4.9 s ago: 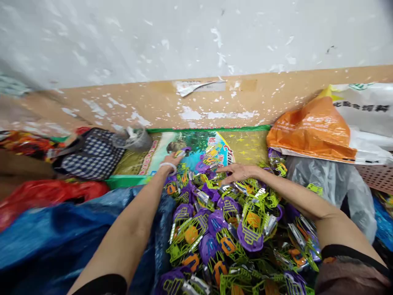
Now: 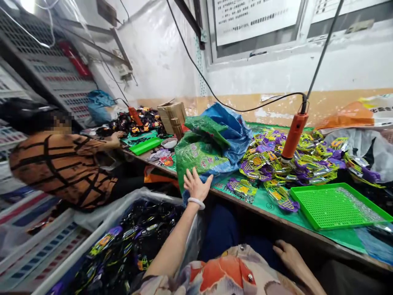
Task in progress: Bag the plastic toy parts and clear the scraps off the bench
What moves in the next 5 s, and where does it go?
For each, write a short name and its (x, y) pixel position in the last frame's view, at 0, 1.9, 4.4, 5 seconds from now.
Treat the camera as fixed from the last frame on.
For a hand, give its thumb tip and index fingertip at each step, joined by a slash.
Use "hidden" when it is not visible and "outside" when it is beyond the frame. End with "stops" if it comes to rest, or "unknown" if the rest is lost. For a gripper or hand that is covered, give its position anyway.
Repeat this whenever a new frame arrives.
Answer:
green and blue woven sack: (212, 147) (208, 138) (189, 137) (198, 145)
left hand: (212, 175)/(196, 166) (193, 142)/(180, 132) (211, 153)/(212, 140) (227, 140)/(226, 133)

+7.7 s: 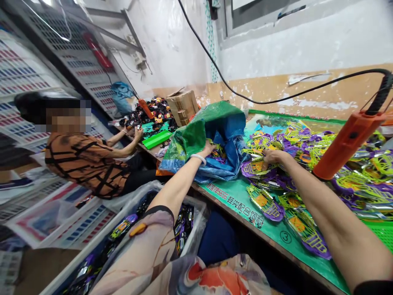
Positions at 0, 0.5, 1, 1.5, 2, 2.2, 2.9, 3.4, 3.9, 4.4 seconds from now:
small handful of purple and lime toy parts: (261, 162) (274, 149) (230, 145) hidden hidden hidden hidden hidden hidden hidden
bunch of purple and lime toy parts: hidden hidden hidden (265, 167) (265, 167) (263, 164) (266, 134) (268, 110) (233, 127) (200, 136)
right hand: (264, 169)/(261, 154) (269, 148)/(271, 145) (211, 147)/(210, 135) (258, 182)/(261, 156) (261, 182)/(258, 165) (260, 183)/(258, 162) unknown

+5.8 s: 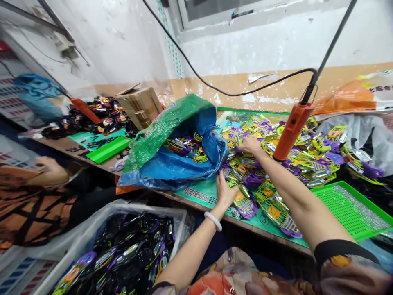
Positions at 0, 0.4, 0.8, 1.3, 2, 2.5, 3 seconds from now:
green and blue woven sack: (175, 147) (175, 147) (175, 147) (175, 147) (170, 151) (150, 141) (169, 140)
large bunch of purple and lime toy parts: (239, 166) (239, 158) (240, 156) (249, 142) (190, 141) (175, 130) (191, 137)
left hand: (237, 188)/(223, 170) (246, 167)/(233, 162) (246, 157)/(242, 156) (251, 142)/(247, 142) (178, 157)/(178, 148) (166, 120)/(147, 121) (184, 136)/(179, 129)

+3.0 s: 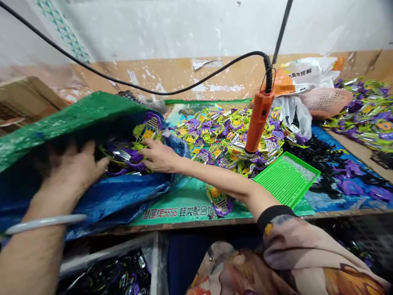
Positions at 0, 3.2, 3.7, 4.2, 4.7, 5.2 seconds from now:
green and blue woven sack: (92, 160) hidden hidden hidden (106, 170) (106, 170)
handful of lime and purple toy parts: hidden hidden hidden (212, 155) (205, 151) (213, 141)

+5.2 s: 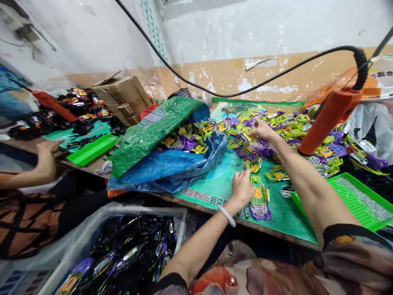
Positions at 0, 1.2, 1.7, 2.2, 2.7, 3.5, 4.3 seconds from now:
green and blue woven sack: (167, 147) (159, 144) (162, 145) (169, 146) (161, 147) (160, 143) (168, 145)
handful of lime and purple toy parts: (253, 141) hidden (176, 138) hidden hidden hidden hidden
lime and purple toy car shell: hidden hidden (221, 181) (221, 181) (221, 181) (221, 181) (242, 187)
left hand: (252, 186)/(254, 171) (189, 175)/(187, 165) (185, 168)/(187, 167) (182, 172)/(183, 177) (190, 175)/(198, 173) (205, 183)/(209, 173) (246, 186)/(238, 175)

